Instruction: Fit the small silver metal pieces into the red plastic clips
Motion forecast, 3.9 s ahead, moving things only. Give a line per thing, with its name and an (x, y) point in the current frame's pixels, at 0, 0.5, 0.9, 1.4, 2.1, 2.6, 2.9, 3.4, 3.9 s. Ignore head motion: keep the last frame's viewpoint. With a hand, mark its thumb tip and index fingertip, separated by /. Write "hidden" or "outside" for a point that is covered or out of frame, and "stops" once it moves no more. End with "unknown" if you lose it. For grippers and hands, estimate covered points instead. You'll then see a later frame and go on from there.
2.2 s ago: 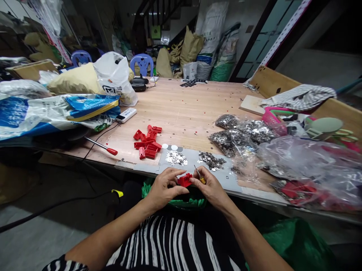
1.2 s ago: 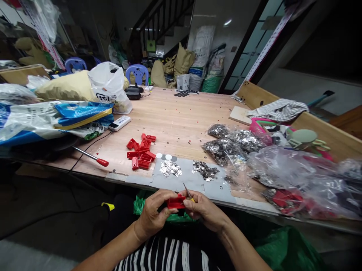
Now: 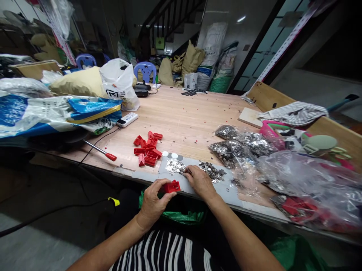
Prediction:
small yellow-handled screwdriver: hidden hidden hidden (191, 173) (187, 181) (191, 183) (193, 184) (189, 191) (192, 183)
left hand: (174, 192)/(171, 183) (174, 191)/(171, 182) (173, 190)/(170, 182) (172, 185)/(173, 175) (177, 188)/(179, 175) (177, 183)/(178, 173) (175, 180)/(176, 172) (177, 181)/(178, 173) (179, 187)/(177, 174)
right hand: (187, 173)/(185, 173) (186, 170)/(183, 169) (185, 169)/(184, 171) (183, 173)/(187, 178) (181, 186)/(188, 191) (184, 185)/(189, 192) (185, 186)/(188, 191) (184, 192)/(180, 193) (187, 187)/(183, 181)

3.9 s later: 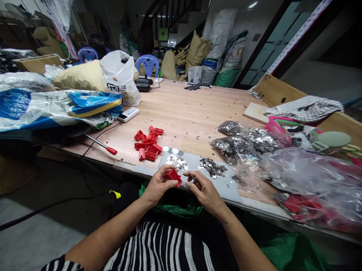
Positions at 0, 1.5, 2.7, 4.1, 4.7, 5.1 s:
red plastic clip: (150, 156) (150, 156) (150, 156) (151, 155) (155, 158) (169, 168)
small yellow-handled screwdriver: (192, 178) (181, 181) (186, 183) (202, 174) (202, 172) (198, 174)
left hand: (178, 181)/(177, 168) (176, 181)/(179, 169) (172, 172)/(174, 173) (154, 159)/(152, 151) (157, 164)/(154, 152) (167, 176)/(169, 162)
right hand: (186, 182)/(183, 176) (183, 181)/(179, 181) (184, 185)/(177, 173) (198, 173)/(197, 173) (199, 170)/(198, 170) (188, 172)/(187, 173)

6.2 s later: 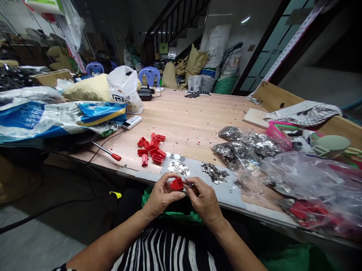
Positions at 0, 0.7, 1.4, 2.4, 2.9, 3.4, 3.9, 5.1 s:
red plastic clip: (177, 185) (177, 186) (178, 189) (177, 193) (160, 178) (166, 180) (171, 183) (173, 179)
small yellow-handled screwdriver: (191, 186) (191, 187) (195, 187) (191, 192) (187, 183) (184, 175) (187, 180) (184, 187)
left hand: (183, 192)/(180, 177) (183, 191)/(181, 179) (184, 194)/(183, 183) (181, 197)/(180, 188) (165, 181)/(162, 173) (172, 184)/(169, 176) (176, 186)/(174, 178) (176, 185)/(181, 171)
right hand: (186, 184)/(183, 183) (185, 186)/(182, 186) (186, 186)/(189, 187) (184, 193)/(185, 191) (176, 174)/(174, 174) (177, 174)/(176, 174) (178, 179)/(181, 182) (185, 187)/(181, 186)

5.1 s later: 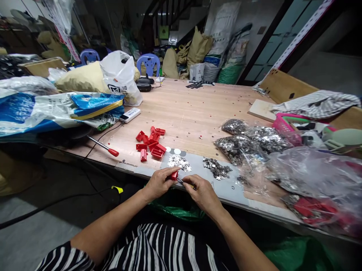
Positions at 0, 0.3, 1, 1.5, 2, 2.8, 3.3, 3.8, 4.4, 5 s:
red plastic clip: (173, 175) (173, 175) (173, 175) (172, 176) (176, 180) (178, 192) hidden hidden hidden hidden
small yellow-handled screwdriver: (184, 183) (184, 182) (181, 181) (191, 186) (189, 183) (201, 179) hidden hidden hidden hidden
left hand: (176, 181)/(182, 167) (177, 181)/(182, 168) (175, 180)/(181, 170) (178, 183)/(178, 171) (173, 173)/(173, 174) (181, 189)/(176, 191) (180, 211)/(183, 201) (170, 176)/(172, 170) (161, 157)/(162, 154) (163, 156)/(158, 158)
right hand: (186, 183)/(182, 182) (185, 183)/(181, 182) (184, 182)/(180, 183) (192, 186)/(188, 184) (185, 184)/(179, 172) (201, 176)/(194, 177) (215, 171)/(216, 169) (212, 178)/(209, 176) (206, 176)/(205, 176) (205, 173)/(203, 169)

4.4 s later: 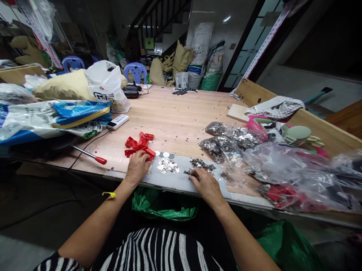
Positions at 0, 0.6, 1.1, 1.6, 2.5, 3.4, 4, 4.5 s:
red plastic clip: (147, 157) (146, 157) (158, 173) (159, 178) (161, 182) (161, 180) (162, 181) (166, 190)
small yellow-handled screwdriver: hidden hidden hidden hidden hidden (187, 178) (178, 182) (178, 185)
left hand: (150, 161)/(151, 158) (152, 160)/(147, 162) (156, 172)/(151, 171) (158, 178)/(157, 171) (161, 179)/(160, 175) (163, 183)/(164, 174) (164, 180)/(165, 171) (165, 179)/(169, 184)
right hand: (193, 175)/(192, 175) (192, 172)/(190, 169) (195, 169)/(192, 166) (190, 169)/(189, 169) (196, 168)/(195, 168) (180, 177)/(180, 177) (173, 182)/(172, 183) (176, 185)/(169, 184)

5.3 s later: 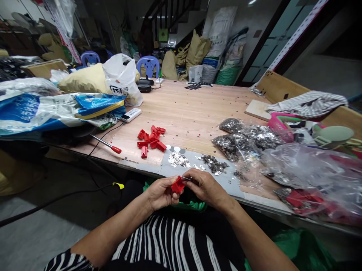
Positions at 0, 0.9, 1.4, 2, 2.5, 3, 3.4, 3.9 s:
red plastic clip: (178, 186) (180, 191) (182, 185) (168, 175) (169, 174) (171, 175) stops
left hand: (178, 176)/(182, 182) (184, 182)/(186, 176) (187, 191)/(188, 179) (172, 178)/(171, 170) (172, 176)/(171, 169) (175, 178)/(174, 170) stops
right hand: (185, 181)/(181, 182) (184, 185)/(190, 184) (186, 183)/(190, 183) (186, 163)/(185, 163) (189, 161)/(188, 162) (190, 163)/(187, 161) (195, 164)/(192, 164) (193, 165)/(193, 166)

